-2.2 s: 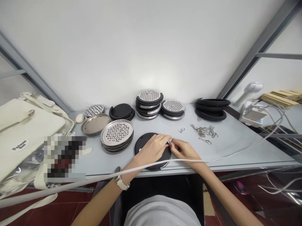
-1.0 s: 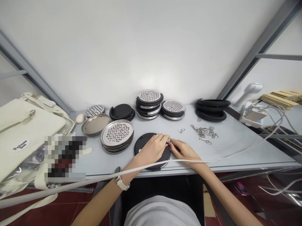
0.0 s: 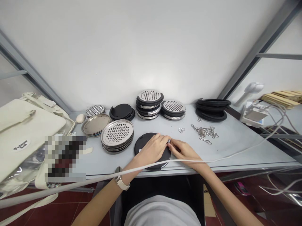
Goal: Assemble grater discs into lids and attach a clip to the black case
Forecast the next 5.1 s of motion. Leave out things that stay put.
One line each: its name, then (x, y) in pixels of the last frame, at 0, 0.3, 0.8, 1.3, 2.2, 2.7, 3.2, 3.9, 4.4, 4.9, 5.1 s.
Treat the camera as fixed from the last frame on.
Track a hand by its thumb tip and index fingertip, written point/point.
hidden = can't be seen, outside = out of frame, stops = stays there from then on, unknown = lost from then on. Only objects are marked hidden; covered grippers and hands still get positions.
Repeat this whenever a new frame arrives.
left hand: (168, 144)/(173, 141) (167, 145)/(173, 142) (167, 144)/(173, 142) (168, 144)/(173, 142) (169, 144)/(174, 141) (166, 145)/(170, 140) (164, 146)/(170, 140) (165, 146)/(170, 140) (164, 145)/(170, 140) (179, 154)/(175, 165) (173, 155)/(171, 168)

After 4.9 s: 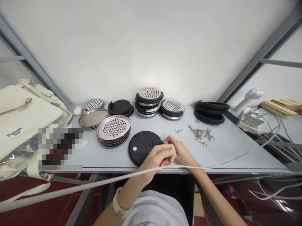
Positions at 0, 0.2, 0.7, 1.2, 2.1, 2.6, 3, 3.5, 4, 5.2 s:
left hand: (173, 151)/(167, 162) (167, 153)/(163, 165) (174, 145)/(172, 147) (163, 141)/(160, 143) (162, 141)/(158, 142) (162, 140)/(159, 142) (161, 139)/(158, 141) (146, 153)/(147, 158) (157, 144)/(160, 135) (152, 146)/(156, 140)
right hand: (165, 143)/(167, 146) (165, 143)/(167, 147) (169, 148)/(168, 147) (166, 143)/(167, 147) stops

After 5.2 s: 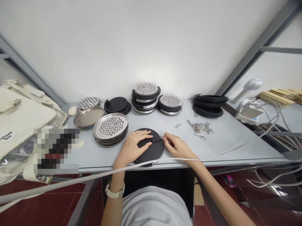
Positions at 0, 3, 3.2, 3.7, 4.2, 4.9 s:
left hand: (150, 143)/(154, 137) (164, 188)/(173, 185) (150, 149)/(151, 138) (151, 142)/(155, 140) (156, 141)/(160, 137) (158, 140)/(164, 132)

